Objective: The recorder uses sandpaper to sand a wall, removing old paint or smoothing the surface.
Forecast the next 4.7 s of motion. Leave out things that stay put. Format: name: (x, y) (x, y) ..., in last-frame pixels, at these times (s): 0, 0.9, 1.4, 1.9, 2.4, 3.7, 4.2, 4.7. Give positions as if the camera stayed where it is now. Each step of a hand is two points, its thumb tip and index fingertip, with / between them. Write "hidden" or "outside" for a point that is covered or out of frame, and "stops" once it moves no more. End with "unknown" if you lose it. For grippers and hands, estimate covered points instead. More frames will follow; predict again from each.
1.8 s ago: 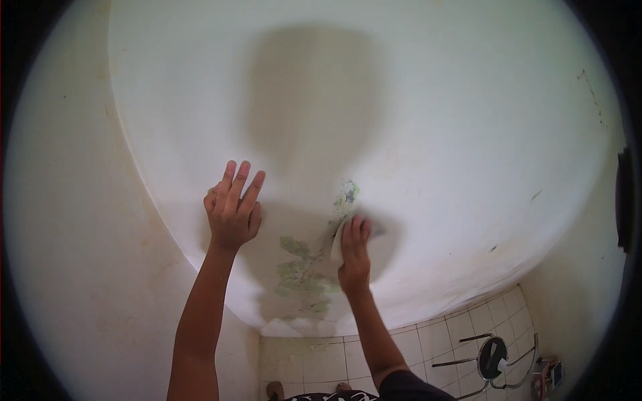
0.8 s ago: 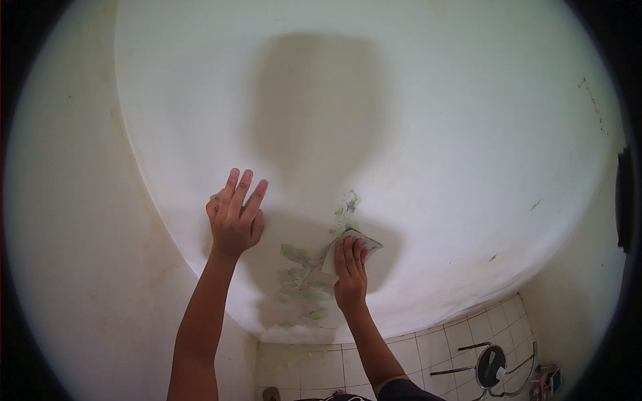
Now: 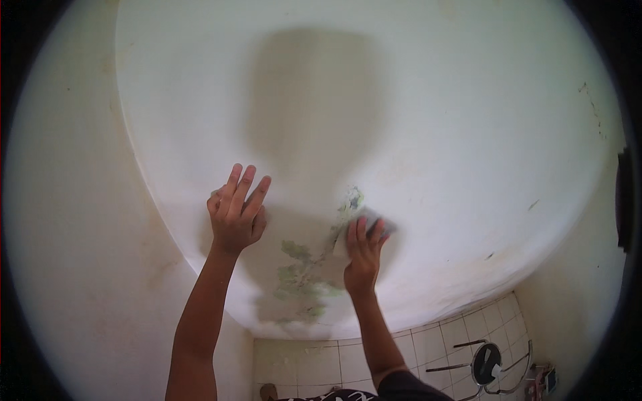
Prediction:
folded sandpaper sheet: (364, 231) (351, 222) (358, 197) (361, 199) (360, 191) (331, 269) (366, 233) (332, 270)
right hand: (361, 253)/(353, 222) (320, 247)/(338, 217) (345, 218)/(347, 207) (339, 214)/(357, 194) (326, 211)/(357, 179) (339, 269)/(322, 263) (359, 248)/(346, 235) (337, 278)/(323, 268)

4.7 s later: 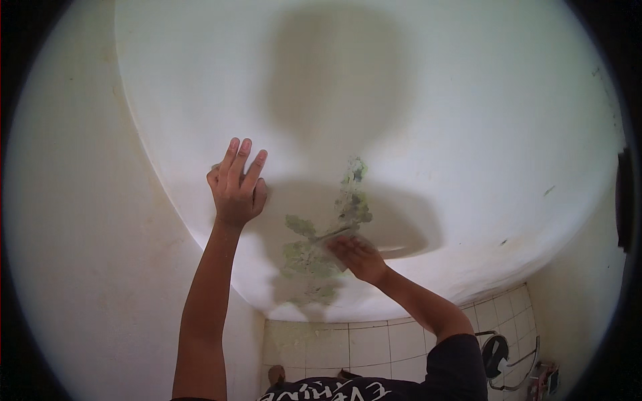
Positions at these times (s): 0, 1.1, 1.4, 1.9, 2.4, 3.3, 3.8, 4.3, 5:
folded sandpaper sheet: (340, 247) (331, 243) (332, 221) (331, 228) (378, 161) (326, 234) (354, 211) (365, 152) (353, 230)
right hand: (345, 255)/(331, 245) (336, 252)/(322, 238) (344, 230)/(335, 212) (341, 239)/(324, 226) (356, 201)/(343, 179) (341, 240)/(330, 223) (362, 225)/(352, 206) (350, 196)/(358, 158) (349, 239)/(351, 209)

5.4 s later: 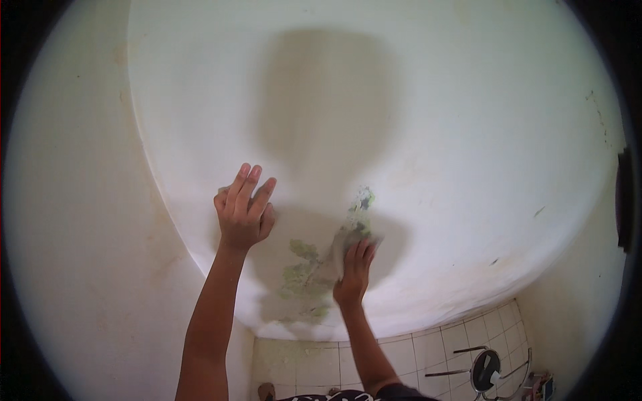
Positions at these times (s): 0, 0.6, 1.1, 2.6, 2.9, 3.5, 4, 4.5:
folded sandpaper sheet: (355, 251) (348, 205) (351, 246) (400, 330) (418, 343) (405, 333) (409, 346) (366, 295)
left hand: (261, 201)/(270, 178) (261, 203)/(271, 181) (262, 202)/(270, 180) (368, 235)/(356, 207) (359, 237)/(352, 209) (354, 236)/(356, 208) (291, 270)/(299, 247) (270, 269)/(262, 245)
right hand: (345, 267)/(353, 239) (342, 243)/(343, 210) (347, 257)/(351, 229) (394, 341)/(402, 323) (412, 352)/(418, 337) (403, 345)/(406, 329) (407, 351)/(417, 336) (366, 307)/(350, 299)

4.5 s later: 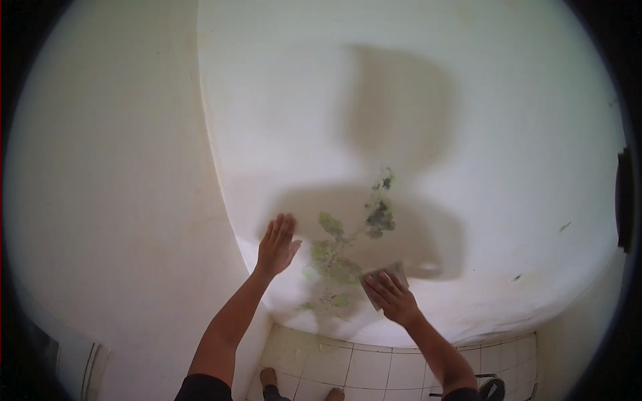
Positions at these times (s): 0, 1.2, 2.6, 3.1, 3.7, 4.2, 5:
folded sandpaper sheet: (385, 283) (331, 231) (332, 211) (337, 218) (336, 201) (320, 185) (327, 234)
left hand: (300, 243)/(296, 218) (268, 228)/(274, 215) stops
right hand: (383, 296)/(369, 283) (328, 245)/(320, 227) (331, 233)/(321, 214) (321, 237)/(323, 214) (307, 220)/(304, 195) (312, 217)/(317, 194) (333, 240)/(324, 227)

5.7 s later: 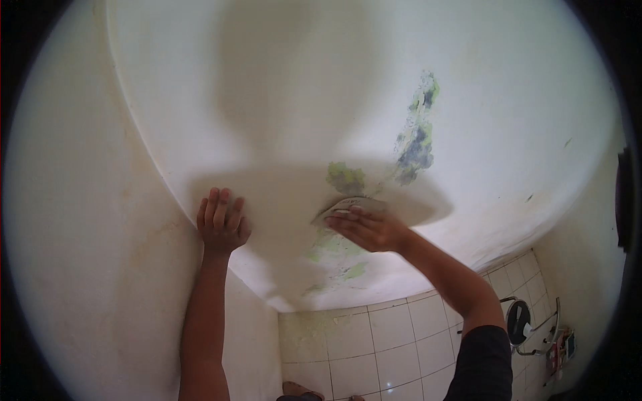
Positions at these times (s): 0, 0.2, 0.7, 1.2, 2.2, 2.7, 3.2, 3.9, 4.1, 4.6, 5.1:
folded sandpaper sheet: (348, 212) (396, 184) (370, 219) (446, 159) (370, 205) (345, 177) (327, 166) (329, 175) (372, 201) (365, 187) (348, 172)
right hand: (347, 228)/(334, 223) (385, 194)/(380, 182) (387, 213)/(372, 207) (398, 192)/(386, 181) (362, 230)/(351, 210) (336, 208)/(324, 185) (325, 199)/(308, 179) (328, 210)/(315, 185) (362, 219)/(349, 198) (364, 215)/(351, 194) (347, 198)/(331, 178)

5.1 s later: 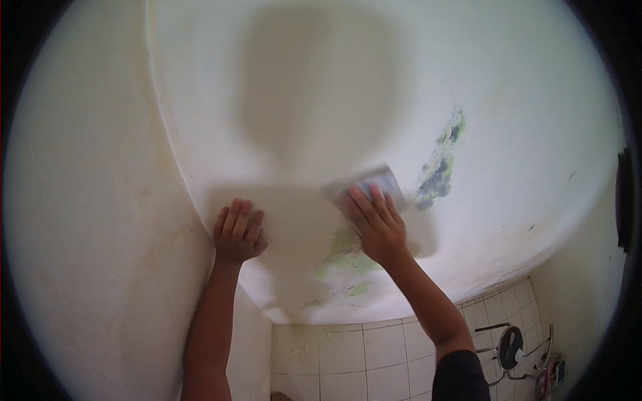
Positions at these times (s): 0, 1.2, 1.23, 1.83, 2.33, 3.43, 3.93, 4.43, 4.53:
folded sandpaper sheet: (365, 192) (356, 190) (358, 190) (348, 193) (351, 207) (291, 194) (298, 189) (366, 209) (372, 224)
left hand: (257, 227)/(261, 213) (387, 211)/(355, 171) (392, 211)/(355, 172) (369, 214)/(351, 196) (359, 228)/(353, 207) (319, 208)/(297, 191) (324, 211)/(309, 191) (350, 221)/(356, 199) (350, 224)/(362, 205)
right hand: (361, 217)/(348, 197) (441, 209)/(424, 198) (457, 195)/(443, 181) (516, 125)/(516, 94) (523, 129)/(520, 96) (458, 189)/(444, 169) (458, 190)/(445, 169) unknown

